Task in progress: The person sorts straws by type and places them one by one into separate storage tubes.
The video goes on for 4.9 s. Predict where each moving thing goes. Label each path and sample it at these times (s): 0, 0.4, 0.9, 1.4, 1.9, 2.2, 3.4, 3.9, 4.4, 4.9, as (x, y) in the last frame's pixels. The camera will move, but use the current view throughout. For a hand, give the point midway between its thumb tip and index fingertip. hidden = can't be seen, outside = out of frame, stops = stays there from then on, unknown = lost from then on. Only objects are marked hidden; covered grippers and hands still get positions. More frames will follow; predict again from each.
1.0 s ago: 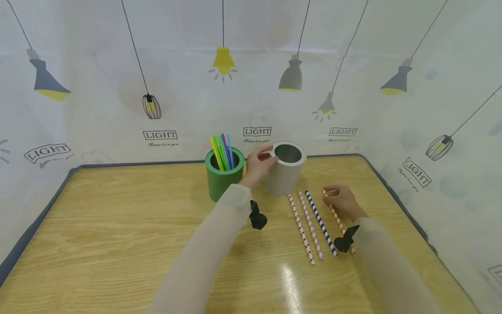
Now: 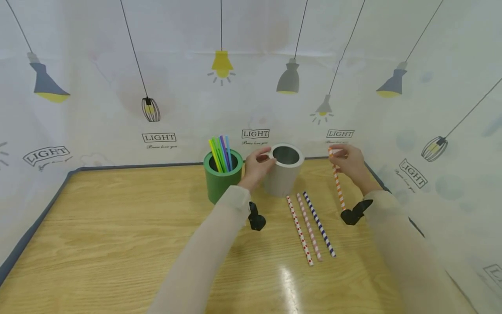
orange and white striped straw: (337, 183) (331, 158) (313, 124) (294, 128) (291, 145) (286, 149) stops
right hand: (327, 152) (323, 127) (313, 97) (296, 104) (291, 129) (285, 137) (287, 135) (305, 147) (307, 179) (305, 191)

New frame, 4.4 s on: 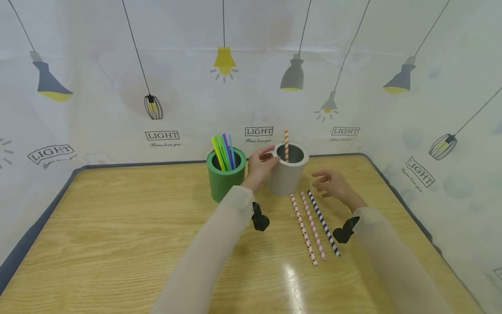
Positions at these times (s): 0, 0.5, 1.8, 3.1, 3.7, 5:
navy and white striped straw: (323, 222) (323, 222) (324, 222) (328, 192) (327, 167) (306, 116)
right hand: (311, 178) (309, 189) (311, 191) (320, 158) (320, 133) (303, 83)

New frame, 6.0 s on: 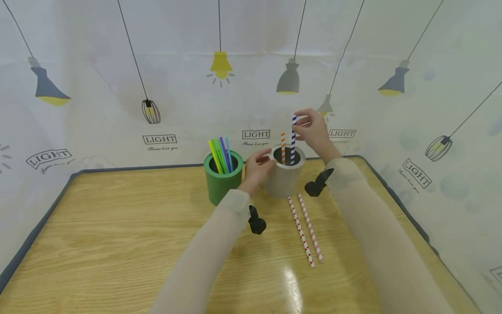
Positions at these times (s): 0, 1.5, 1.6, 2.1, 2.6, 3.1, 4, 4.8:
navy and white striped straw: (293, 142) (285, 150) stops
right hand: (292, 123) (286, 135) (287, 135) (295, 138) (305, 151) (303, 177) (298, 195) (299, 196)

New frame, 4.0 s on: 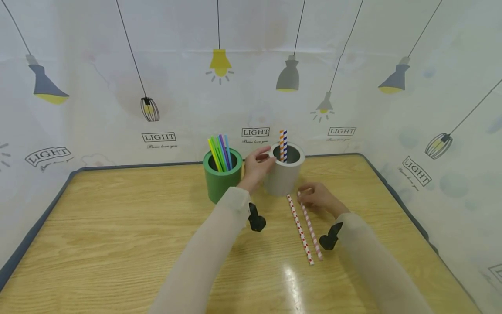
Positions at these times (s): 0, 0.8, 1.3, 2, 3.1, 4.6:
pink and white striped straw: (310, 225) (313, 224) (319, 208) (319, 185) (309, 147) (294, 141)
right hand: (297, 193) (299, 194) (306, 174) (308, 152) (302, 114) (293, 122)

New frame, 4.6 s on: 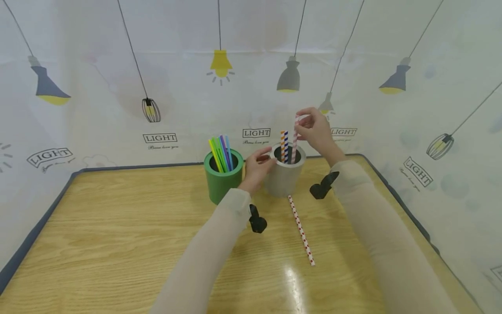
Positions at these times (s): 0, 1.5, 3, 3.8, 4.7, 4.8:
white straw with red hearts: (301, 230) (301, 230) (301, 230) (301, 230) (306, 224) (308, 221)
right hand: (294, 122) (293, 134) (298, 194) (289, 199) (294, 193) (296, 188)

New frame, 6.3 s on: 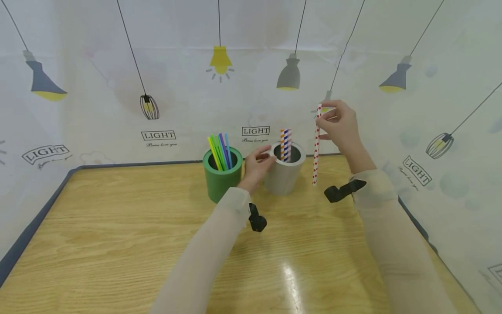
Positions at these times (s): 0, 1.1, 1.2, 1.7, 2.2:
white straw with red hearts: (317, 145) (301, 126) (300, 130) (297, 139) (294, 145)
right hand: (315, 114) (304, 101) (302, 106) (296, 123) (294, 132)

